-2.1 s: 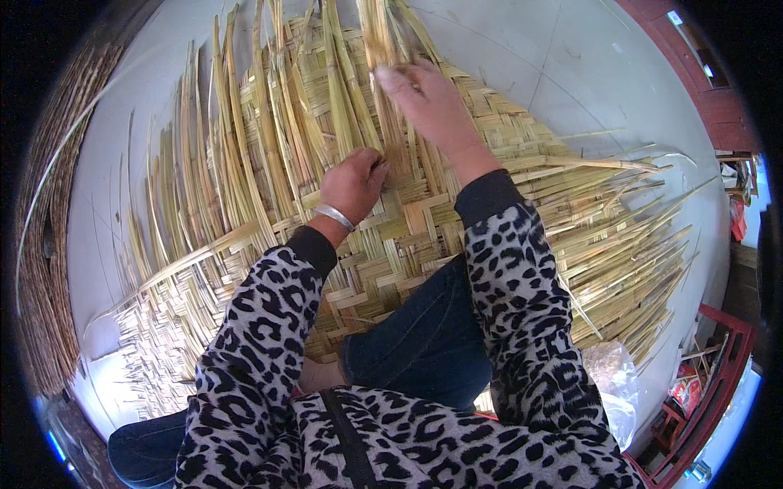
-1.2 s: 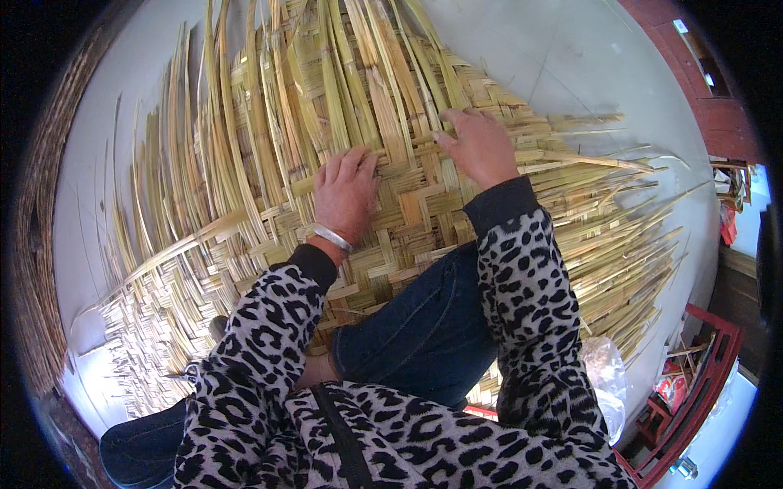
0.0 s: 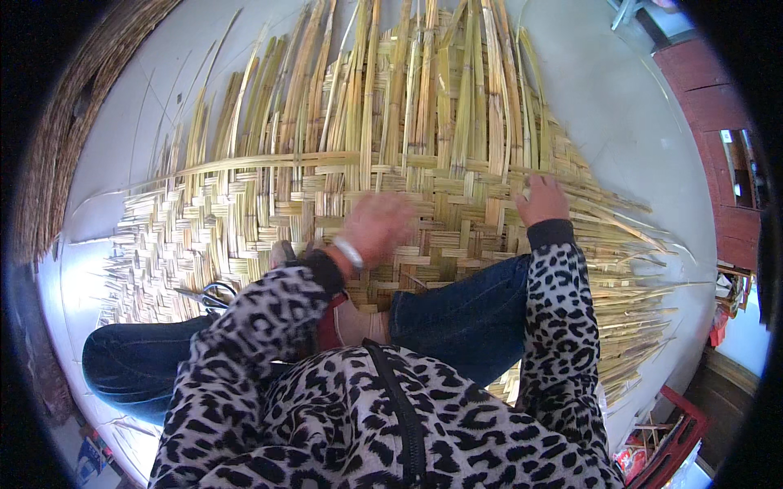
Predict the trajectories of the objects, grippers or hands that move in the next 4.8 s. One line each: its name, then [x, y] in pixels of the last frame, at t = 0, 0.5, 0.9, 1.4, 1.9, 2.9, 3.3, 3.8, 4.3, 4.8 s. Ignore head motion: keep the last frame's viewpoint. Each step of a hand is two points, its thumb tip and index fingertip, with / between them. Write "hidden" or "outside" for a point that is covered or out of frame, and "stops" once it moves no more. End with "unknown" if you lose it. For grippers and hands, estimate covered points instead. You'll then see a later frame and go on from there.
black-handled scissors: [210, 296] [210, 296] [210, 296] [208, 279] [214, 262] [84, 272] [109, 271] [249, 288] stops
long yellow-green reed strip: [281, 160] [281, 160] [281, 160] [252, 144] [195, 146] [169, 168] [239, 150] [239, 150] [254, 150] [353, 81]
thin tapered reed piece: [153, 185] [153, 185] [153, 185] [113, 189] [100, 194] [56, 241] [81, 255] [217, 240] [255, 244] [255, 244]
left hand: [411, 229]/[411, 210] [212, 281]/[206, 264] [219, 259]/[218, 257] [187, 156]/[199, 164] [120, 173]/[126, 171] [65, 238]/[68, 241] [80, 248]/[83, 249] [211, 235]/[229, 241] [238, 161]/[249, 160] [302, 130]/[284, 137]
right hand: [520, 195]/[532, 183] [468, 216]/[479, 200] [241, 280]/[241, 271] [226, 280]/[216, 273] [237, 271]/[226, 245] [71, 266]/[93, 269] [100, 274]/[117, 276] [262, 248]/[262, 236] [336, 162]/[341, 152] [338, 136]/[352, 128]

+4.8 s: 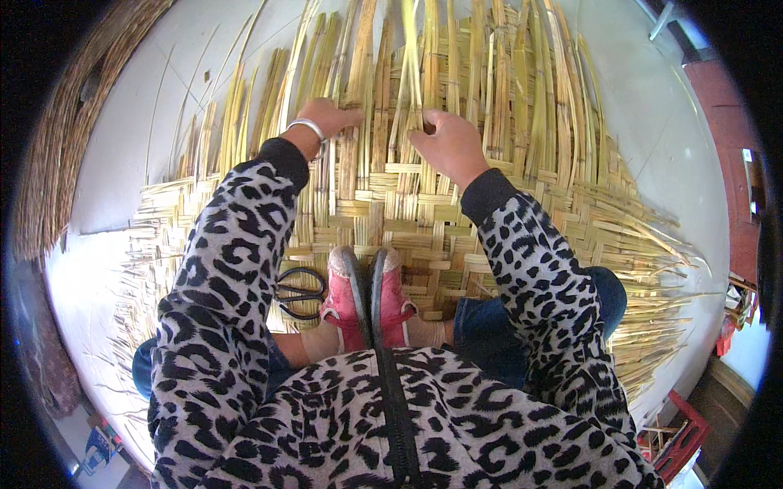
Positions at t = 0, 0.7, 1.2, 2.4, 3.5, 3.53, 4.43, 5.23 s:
long yellow-green reed strip: [412, 67] [426, 55] [427, 54] [294, 68] [262, 135] [258, 142] [222, 145] [330, 56]
left hand: [362, 118]/[337, 123] [360, 79]/[373, 90] [390, 93]/[390, 104] [309, 84]/[323, 79] [294, 121]/[299, 123] [293, 127]/[297, 130] [225, 133]/[253, 138] [317, 112]/[300, 109]
right hand: [413, 130]/[426, 122] [419, 135]/[432, 142] [417, 135]/[427, 139] [410, 155]/[411, 139] [410, 154]/[413, 148] [410, 154]/[413, 147] [307, 159]/[321, 150] [315, 137]/[331, 137]

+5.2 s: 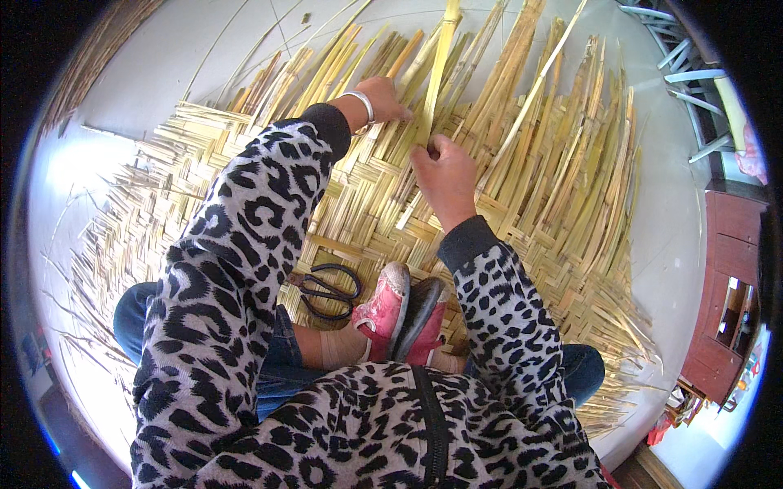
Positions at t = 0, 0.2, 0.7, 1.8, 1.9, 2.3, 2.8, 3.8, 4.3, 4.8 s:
long yellow-green reed strip: [438, 67] [443, 72] [364, 51] [320, 64] [332, 60] [377, 52] [391, 61] [281, 115] [278, 63] [317, 41]
left hand: [409, 116]/[389, 103] [413, 121]/[395, 121] [398, 100]/[400, 96] [303, 101]/[313, 94] [320, 97]/[328, 91] [363, 103]/[334, 97] [360, 109]/[336, 101] [256, 103]/[264, 100] [272, 88]/[283, 81] [311, 87]/[298, 81]
right hand: [416, 146]/[426, 152] [419, 148]/[428, 154] [402, 159]/[413, 154] [338, 128]/[354, 128] [341, 125]/[356, 127] [353, 126]/[364, 127] [355, 125]/[366, 121] [330, 126]/[332, 114] [293, 109]/[308, 108] [303, 103]/[314, 106]

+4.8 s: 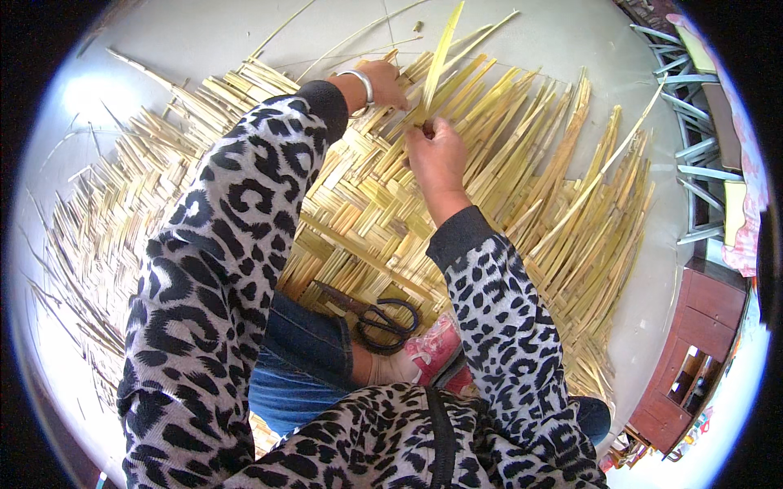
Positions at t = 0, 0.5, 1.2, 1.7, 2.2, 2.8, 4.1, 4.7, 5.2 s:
black-handled scissors: [373, 317] [373, 317] [373, 317] [362, 313] [364, 308] [352, 265] [159, 149] [251, 218] [348, 293]
long yellow-green reed strip: [438, 64] [404, 59] [303, 66] [309, 87] [309, 87] [309, 87] [309, 87] hidden hidden
wide pale reed strip: [161, 82] [161, 82] [161, 82] [161, 82] [161, 82] [152, 76] [75, 116] [87, 129] [424, 184]
left hand: [407, 106]/[389, 90] [408, 105]/[394, 104] [342, 98]/[343, 93] [281, 89]/[279, 88] [299, 88]/[301, 76] [213, 88]/[206, 91] [136, 88]/[141, 99] [178, 139]/[164, 111] [383, 263]/[378, 258]
right hand: [410, 127]/[415, 132] [401, 129]/[405, 133] [403, 167]/[395, 143] [387, 324]/[384, 314] [383, 325]/[385, 305] [332, 280]/[345, 263] [140, 134]/[150, 162] [220, 214]/[250, 211] [405, 297]/[403, 264]

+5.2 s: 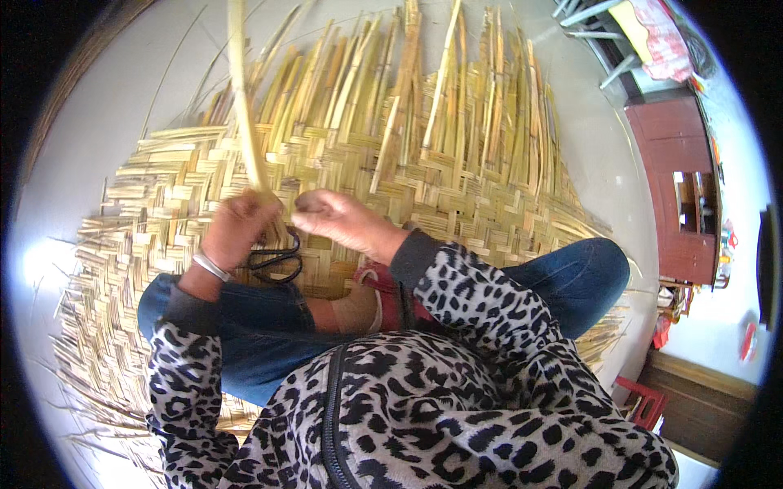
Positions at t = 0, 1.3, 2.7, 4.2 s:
wide pale reed strip: [246, 128] [505, 117] [538, 136] [527, 130]
left hand: [275, 209]/[276, 211] [497, 155]/[490, 150] [458, 155]/[461, 158] [445, 147]/[449, 148]
right hand: [296, 220]/[299, 206] [472, 225]/[468, 234] [512, 140]/[507, 143] [500, 142]/[497, 153]

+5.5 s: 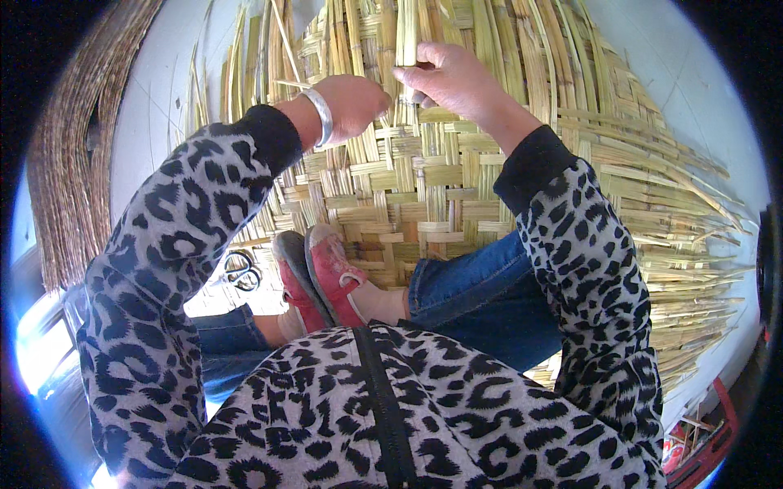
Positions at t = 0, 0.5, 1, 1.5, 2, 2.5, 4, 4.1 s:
wide pale reed strip: [407, 39] [403, 44] [403, 55] [390, 56] [384, 51] [388, 42] [384, 53] [385, 53]
left hand: [365, 112]/[368, 110] [374, 120]/[377, 114] [378, 90]/[368, 92] [366, 129]/[363, 125] [385, 98]/[377, 101] [377, 97]/[377, 102] [371, 135]/[374, 125] [371, 137]/[376, 127]
right hand: [392, 72]/[408, 79] [394, 80]/[406, 77] [397, 96]/[407, 93] [376, 95]/[391, 96] [373, 77]/[388, 85] [370, 73]/[388, 82] [377, 92]/[392, 87] [376, 91]/[391, 87]

